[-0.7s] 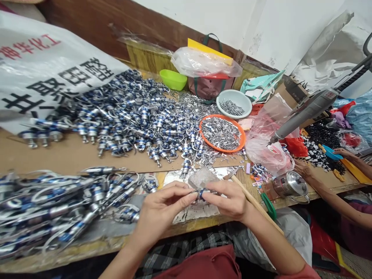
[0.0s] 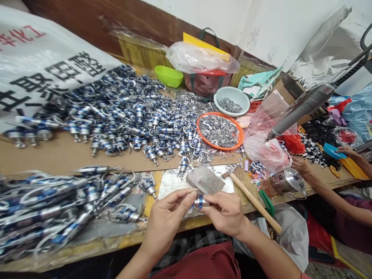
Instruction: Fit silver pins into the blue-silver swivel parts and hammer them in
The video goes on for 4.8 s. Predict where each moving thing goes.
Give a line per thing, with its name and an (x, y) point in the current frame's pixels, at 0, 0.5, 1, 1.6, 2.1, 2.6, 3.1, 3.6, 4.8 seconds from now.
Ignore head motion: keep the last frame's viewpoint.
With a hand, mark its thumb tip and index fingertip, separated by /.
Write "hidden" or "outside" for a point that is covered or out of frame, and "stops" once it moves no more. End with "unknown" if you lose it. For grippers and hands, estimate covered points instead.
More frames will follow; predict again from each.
blue-silver swivel part: (199, 202) (202, 196) (203, 196) (202, 195) (200, 194) (202, 195) (202, 195) (202, 195) (201, 201)
wooden-handled hammer: (251, 198) (251, 198) (251, 198) (251, 198) (251, 198) (251, 198) (235, 195) (237, 199) (255, 195)
left hand: (195, 197)/(197, 191) (202, 195)/(194, 175) (204, 197)/(196, 176) (204, 198)/(197, 177) (203, 198)/(196, 177) (204, 198)/(200, 177) (204, 198)/(198, 172) (204, 198)/(197, 174) (199, 203)/(205, 192)
right hand: (202, 209)/(198, 202) (222, 159)/(221, 162) (223, 158)/(219, 159) (211, 183)/(203, 186) (212, 197)/(201, 196) (226, 191)/(215, 187) (237, 197)/(230, 182) (239, 201)/(233, 186) (204, 204)/(202, 203)

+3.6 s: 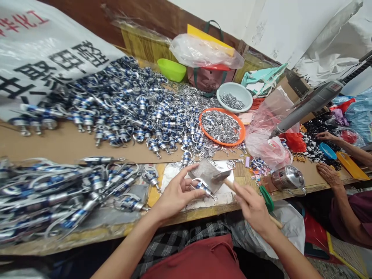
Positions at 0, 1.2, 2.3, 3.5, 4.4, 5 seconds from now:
blue-silver swivel part: (204, 188) (204, 193) (208, 197) (206, 190) stops
wooden-handled hammer: (239, 192) (257, 190) (257, 190) (257, 190) (253, 186) (238, 197)
left hand: (206, 190)/(200, 167) (202, 195)/(208, 184) (204, 194)/(208, 196) (205, 187)/(194, 166) stops
right hand: (240, 195)/(235, 181) (207, 195)/(205, 195) (220, 203)/(209, 200) (222, 167)/(217, 168) (244, 173)/(247, 165) (233, 197)/(221, 183)

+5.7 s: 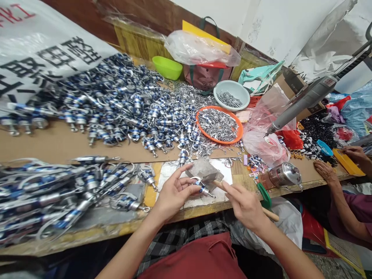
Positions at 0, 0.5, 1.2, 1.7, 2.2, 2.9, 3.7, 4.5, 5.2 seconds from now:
wooden-handled hammer: (237, 195) (244, 194) (254, 191) stops
left hand: (202, 185)/(194, 166) (199, 186)/(199, 187) (201, 188)/(202, 175) (200, 191)/(203, 191) (204, 191)/(204, 194) (200, 186)/(198, 179) (200, 182)/(198, 167) (199, 187)/(205, 187) (201, 187)/(202, 188)
right hand: (233, 194)/(224, 180) (231, 156)/(228, 157) (203, 187)/(199, 188) (208, 198)/(205, 185) (216, 196)/(204, 194) (206, 178)/(205, 173) (213, 165)/(212, 162) (211, 188)/(205, 185) (210, 197)/(202, 196)

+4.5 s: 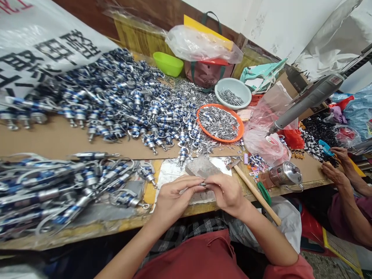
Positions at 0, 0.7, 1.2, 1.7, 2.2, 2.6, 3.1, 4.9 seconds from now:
wooden-handled hammer: (254, 191) (254, 191) (254, 191) (254, 191) (254, 191) (254, 191) (254, 191) (245, 173)
left hand: (198, 185)/(205, 185) (200, 186)/(201, 187) (202, 188)/(204, 191) (203, 192)/(197, 175) (205, 188)/(190, 176) (205, 189)/(190, 176) (205, 191)/(192, 176) (145, 149)/(146, 146)
right hand: (211, 187)/(204, 184) (210, 196)/(202, 195) (212, 204)/(201, 200) (213, 180)/(207, 180) (225, 153)/(220, 150) (210, 178)/(203, 181) (220, 190)/(208, 182) (240, 168)/(240, 163)

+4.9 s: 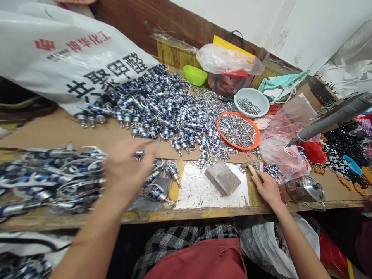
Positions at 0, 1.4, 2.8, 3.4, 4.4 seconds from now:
blue-silver swivel part: (203, 158) (215, 185) (223, 189) (222, 194) (221, 192)
wooden-handled hammer: (260, 182) (268, 193) (268, 193) hidden (262, 186)
left hand: (176, 151)/(175, 148) (215, 187)/(219, 183) (223, 191)/(218, 179) (222, 191)/(213, 170) (220, 189)/(208, 165)
right hand: (254, 177)/(254, 171) (227, 184)/(216, 189) (227, 196)/(223, 192) (238, 159)/(232, 156) (247, 176)/(243, 171)

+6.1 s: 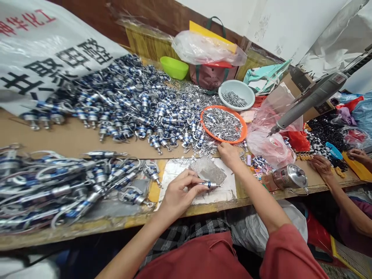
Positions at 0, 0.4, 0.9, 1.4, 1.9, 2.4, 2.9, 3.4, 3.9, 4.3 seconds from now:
wooden-handled hammer: hidden hidden (254, 185) (254, 185) (254, 185) (254, 185) (254, 185) (254, 185) (252, 180) (238, 183)
left hand: (205, 185)/(205, 185) (203, 186)/(206, 183) (205, 189)/(208, 177) (204, 189)/(206, 191) (205, 188)/(207, 194) (207, 192)/(202, 174) (205, 184)/(198, 165) stops
right hand: (223, 150)/(218, 151) (225, 150)/(221, 150) (207, 187)/(205, 188) (217, 199)/(207, 198) (218, 194)/(207, 195) (210, 194)/(206, 192) (230, 153)/(226, 153) (209, 185)/(202, 187) (243, 175)/(241, 164) (242, 190)/(236, 175)

